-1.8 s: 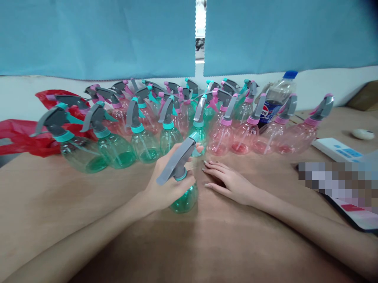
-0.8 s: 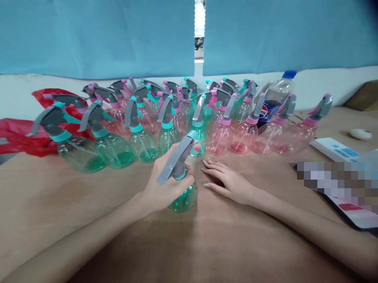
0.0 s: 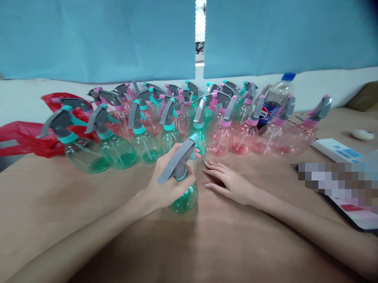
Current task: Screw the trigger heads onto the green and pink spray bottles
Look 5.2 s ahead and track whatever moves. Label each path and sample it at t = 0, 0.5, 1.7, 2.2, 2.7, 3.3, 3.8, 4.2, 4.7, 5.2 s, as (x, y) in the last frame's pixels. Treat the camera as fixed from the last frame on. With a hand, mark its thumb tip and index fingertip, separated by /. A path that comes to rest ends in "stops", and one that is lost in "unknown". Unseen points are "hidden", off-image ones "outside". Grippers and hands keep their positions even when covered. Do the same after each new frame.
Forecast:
green spray bottle with grey trigger head: (181, 178) (180, 177) (181, 176) (181, 176) (182, 176) (182, 178) (182, 178) (184, 178) (170, 191) (34, 224)
left hand: (190, 172)/(197, 157) (191, 172)/(194, 160) (191, 171)/(198, 149) (190, 171)/(197, 149) (190, 171)/(197, 147) (191, 171)/(196, 161) (192, 172)/(198, 150) (199, 171)/(198, 145) (189, 197)/(185, 164) (88, 217)/(91, 187)
right hand: (208, 187)/(201, 172) (208, 187)/(201, 172) (208, 186)/(203, 171) (207, 186)/(202, 172) (207, 186)/(202, 171) (207, 187)/(201, 171) (208, 186)/(201, 172) (208, 186)/(202, 171) (204, 184)/(200, 172) (138, 176)/(142, 171)

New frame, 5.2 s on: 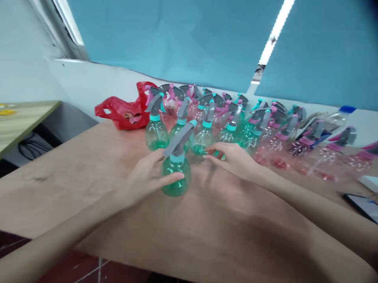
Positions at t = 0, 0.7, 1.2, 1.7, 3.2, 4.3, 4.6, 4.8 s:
green spray bottle with grey trigger head: (177, 162) (144, 136) (129, 123) (128, 122) (133, 117) stops
green spray bottle with grey trigger head: (156, 125) (155, 128) (155, 128) (155, 128) (237, 162) (238, 160) stops
right hand: (207, 157)/(205, 154) (149, 130)/(159, 125) (143, 130)/(152, 125) (143, 131)/(153, 127) (242, 182)/(244, 168) (259, 190)/(251, 170) stops

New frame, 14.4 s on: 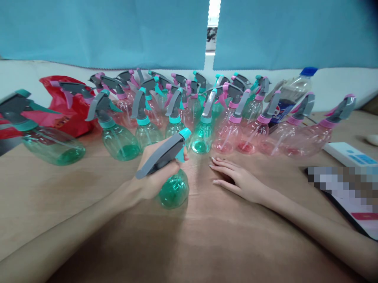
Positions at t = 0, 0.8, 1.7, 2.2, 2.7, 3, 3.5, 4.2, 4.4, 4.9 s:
green spray bottle with grey trigger head: hidden (169, 168) (168, 170) (168, 171) (168, 172) (149, 180) (68, 186) (71, 150) (71, 146) (70, 142)
right hand: (216, 183)/(209, 167) (217, 183)/(208, 167) (216, 183)/(209, 167) (216, 183)/(210, 167) (209, 193)/(202, 173) (168, 213)/(166, 171) (61, 215)/(85, 174) (63, 167)/(79, 137) (66, 162)/(78, 131) (64, 164)/(73, 135)

